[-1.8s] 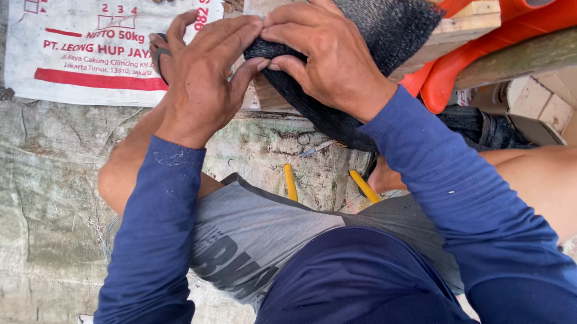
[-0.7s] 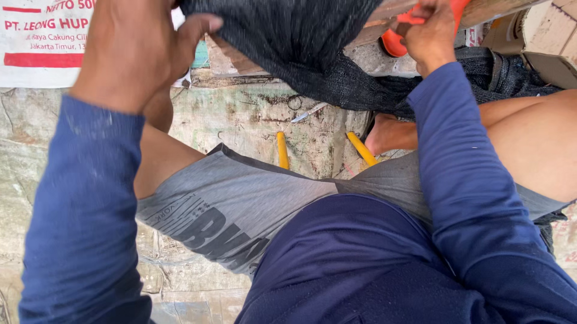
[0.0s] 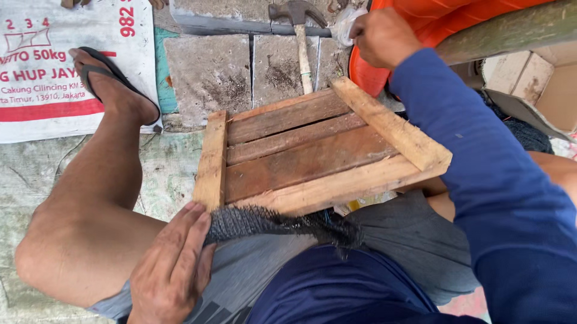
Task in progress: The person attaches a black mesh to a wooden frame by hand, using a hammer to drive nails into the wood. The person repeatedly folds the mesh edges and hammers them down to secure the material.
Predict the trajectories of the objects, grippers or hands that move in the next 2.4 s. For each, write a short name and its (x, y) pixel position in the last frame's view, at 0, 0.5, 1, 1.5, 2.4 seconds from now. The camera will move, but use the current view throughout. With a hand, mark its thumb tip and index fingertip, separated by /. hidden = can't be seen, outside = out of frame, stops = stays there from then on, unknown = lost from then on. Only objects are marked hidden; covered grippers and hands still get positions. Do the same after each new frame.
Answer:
small plastic bag of nails: (347, 27) (347, 29) (348, 28) (348, 24) (349, 10)
left hand: (211, 237)/(205, 211) (210, 238)/(206, 216) (205, 238)/(202, 213) (206, 236)/(200, 212) (201, 235)/(193, 204)
right hand: (361, 41)/(356, 38) (352, 32)/(351, 29) (353, 32)/(357, 29) (356, 34)/(359, 27) (368, 10)/(370, 4)

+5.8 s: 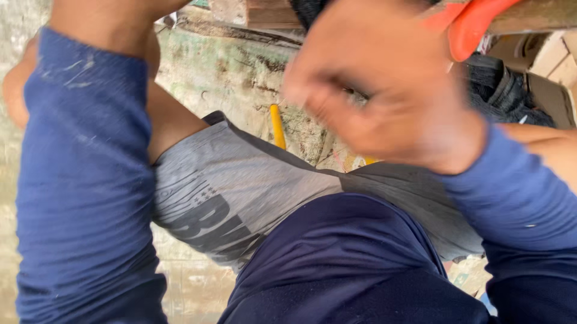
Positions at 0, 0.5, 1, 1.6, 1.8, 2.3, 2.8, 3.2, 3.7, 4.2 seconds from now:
wooden slatted frame: (270, 13) (399, 4) outside outside (328, 44) (347, 28) (336, 49) (344, 32) outside (365, 11)
black mesh netting: (316, 11) outside outside outside (238, 58) (284, 72) (279, 102) (281, 81) outside (306, 17)
claw hammer: outside outside outside outside outside outside outside outside outside (447, 13)
small metal nail: hidden hidden hidden outside (135, 13) (186, 45) (189, 87) (185, 52) outside outside
left hand: (195, 30)/(197, 33) (225, 23)/(226, 23) outside outside (143, 31)/(137, 16) (189, 50)/(188, 34) (187, 90)/(191, 71) (190, 53)/(192, 41) outside outside
right hand: (309, 84)/(313, 69) (561, 122)/(557, 116) (457, 136)/(459, 131) (412, 114)/(409, 115) (478, 107)/(470, 109) outside (324, 7)/(346, 17) outside outside (428, 85)/outside

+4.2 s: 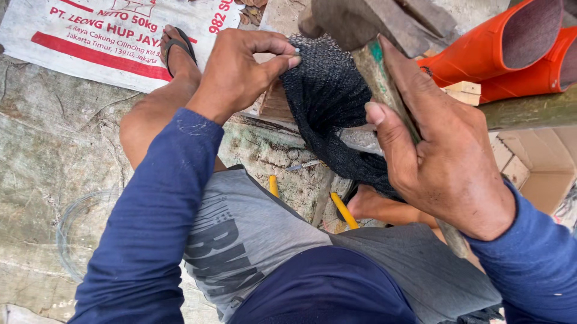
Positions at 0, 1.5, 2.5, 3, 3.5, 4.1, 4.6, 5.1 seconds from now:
wooden slatted frame: (361, 95) (272, 106) (274, 106) (277, 108) (439, 101) (440, 111) (382, 112) (374, 97)
black mesh netting: (326, 95) (320, 91) (330, 88) (332, 93) (330, 116) (319, 121) (327, 121) (321, 105)
claw hammer: (383, 86) (338, 97) (298, 123) hidden (350, 113) (377, 105) (435, 24) (385, 34)
small metal nail: (297, 51) (292, 56) (293, 60) (293, 60) hidden hidden (299, 91) (303, 75)
left hand: (293, 60)/(288, 51) (292, 64)/(291, 48) (295, 84)/(294, 46) (295, 88)/(292, 50) (301, 92)/(292, 47) (295, 94)/(292, 54) (279, 121)/(283, 85) (286, 110)/(288, 74)
right hand: (383, 116)/(395, 55) (361, 102)/(370, 45) (371, 98)/(391, 33) (370, 99)/(387, 41) (342, 113)/(337, 58) (368, 120)/(368, 78) (425, 53)/(429, 47) (380, 70)/(379, 59)

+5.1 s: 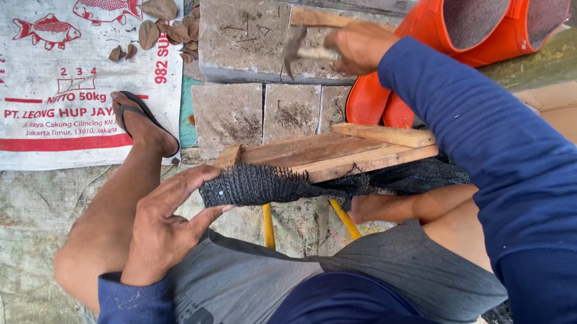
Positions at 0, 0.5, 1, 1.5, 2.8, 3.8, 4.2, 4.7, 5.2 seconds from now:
wooden slatted frame: (325, 153) (370, 147) (352, 151) (446, 108) (334, 129) (312, 135) (316, 140) (314, 145) (327, 147)
black mesh netting: (266, 186) (276, 168) (272, 176) (251, 137) (288, 201) (294, 188) (280, 194) (287, 198) (282, 192)
claw hammer: (320, 54) (426, 254) stops
small metal nail: (221, 193) (209, 179) (201, 201) (98, 173) hidden hidden hidden hidden hidden
left hand: (227, 210)/(214, 171) (221, 184)/(203, 146) (208, 192)/(192, 155) (237, 208)/(204, 180) (270, 206)/(241, 203) (256, 187)/(236, 167) (258, 186)/(244, 154) (273, 213)/(284, 208) (279, 219)/(293, 211)
right hand: (340, 66)/(335, 52) (449, 80)/(442, 70) (376, 134)/(382, 106) (555, 87)/outside (282, 199)/(325, 127) (337, 180)/(337, 158) (342, 162)/(337, 151) (314, 154)/(326, 134) (308, 142)/(313, 134)

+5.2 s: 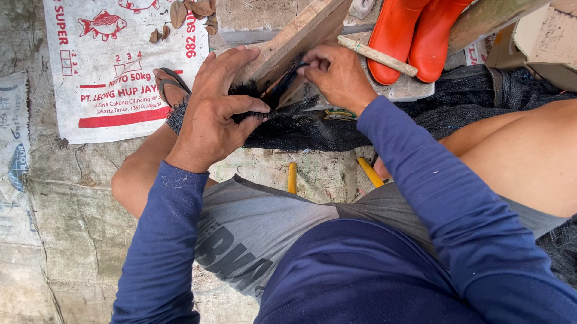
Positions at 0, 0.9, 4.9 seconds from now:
wooden slatted frame: (293, 43) (276, 53) (332, 53)
black mesh netting: (275, 112) (276, 103) (276, 79)
left hand: (262, 124)/(268, 109) (255, 89)/(230, 33) (246, 18)/(223, 16)
right hand: (306, 73)/(310, 65) (330, 34)/(331, 28) unknown

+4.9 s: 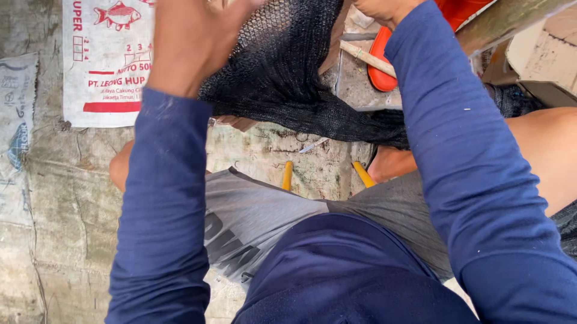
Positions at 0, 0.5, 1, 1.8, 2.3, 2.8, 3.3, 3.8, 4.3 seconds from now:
wooden slatted frame: (329, 45) (327, 40) (338, 34) (338, 44) (307, 67) (281, 85) (259, 93) (291, 81) (311, 70)
black mesh netting: (275, 67) (279, 66) (300, 87) (302, 76) (278, 69) (256, 63) (245, 57) (266, 87) (276, 99)
left hand: (249, 5)/(228, 3) outside (300, 45)/(283, 51) outside/(297, 7) (180, 79)/(132, 55) (222, 79)/(205, 66) (189, 60)/(200, 59) (194, 68)/(200, 75) (212, 84)/(218, 87)

